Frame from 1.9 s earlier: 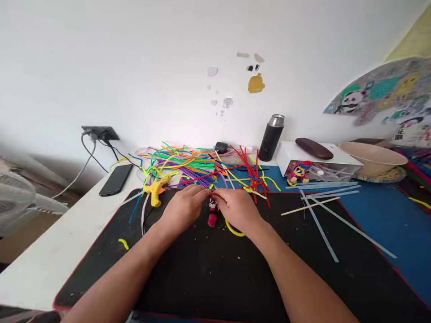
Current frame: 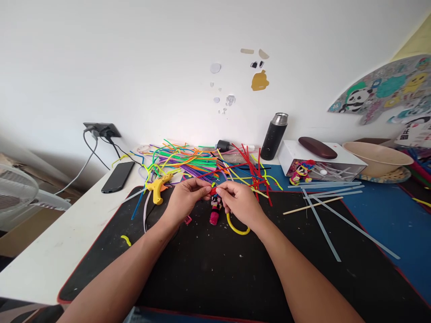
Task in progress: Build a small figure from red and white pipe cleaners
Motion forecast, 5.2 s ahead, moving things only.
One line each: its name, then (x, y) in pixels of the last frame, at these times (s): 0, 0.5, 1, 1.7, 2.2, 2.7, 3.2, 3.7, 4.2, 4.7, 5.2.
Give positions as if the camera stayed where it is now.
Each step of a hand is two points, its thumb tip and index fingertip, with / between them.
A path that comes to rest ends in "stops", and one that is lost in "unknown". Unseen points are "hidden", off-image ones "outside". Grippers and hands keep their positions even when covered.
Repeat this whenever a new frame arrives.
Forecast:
left hand: (214, 188)/(210, 189) (219, 195)/(215, 193) (218, 189)/(213, 189) (219, 194)/(218, 188) (216, 187)/(210, 187) (215, 197)/(218, 188) (214, 195)/(214, 191) (215, 193)/(213, 185) (212, 190)/(208, 191) (211, 193)/(211, 192) (212, 194)/(210, 195)

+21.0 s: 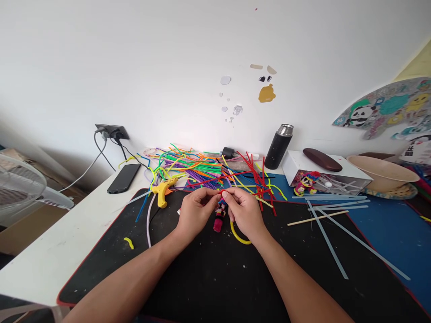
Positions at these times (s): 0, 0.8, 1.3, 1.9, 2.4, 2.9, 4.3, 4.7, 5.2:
left hand: (220, 196)/(220, 198) (221, 196)/(219, 194) (218, 198)/(221, 200) (219, 194)/(215, 195) (222, 196)/(218, 197) (219, 193)/(215, 194) (221, 196)/(213, 206) stops
right hand: (223, 191)/(221, 199) (223, 194)/(219, 200) (221, 198)/(219, 204) (225, 190)/(223, 198) (223, 192)/(222, 200) (219, 195)/(220, 195) (217, 202)/(215, 196) stops

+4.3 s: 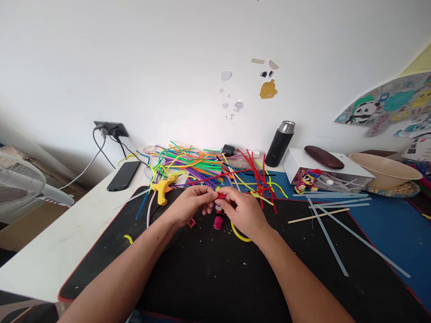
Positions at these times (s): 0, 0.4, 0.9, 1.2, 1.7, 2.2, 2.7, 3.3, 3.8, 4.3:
left hand: (222, 194)/(213, 204) (220, 197)/(213, 204) (222, 199)/(214, 205) (222, 201)/(215, 206) (222, 198)/(213, 205) (222, 192)/(214, 202) (222, 197)/(221, 187) (218, 196)/(222, 196) (219, 196)/(221, 196) (220, 191)/(216, 200)
right hand: (217, 200)/(215, 194) (217, 201)/(214, 196) (217, 202)/(215, 199) (217, 202)/(216, 200) (217, 200)/(215, 197) (223, 191)/(223, 200) (223, 191)/(224, 201) (222, 192)/(223, 203) stops

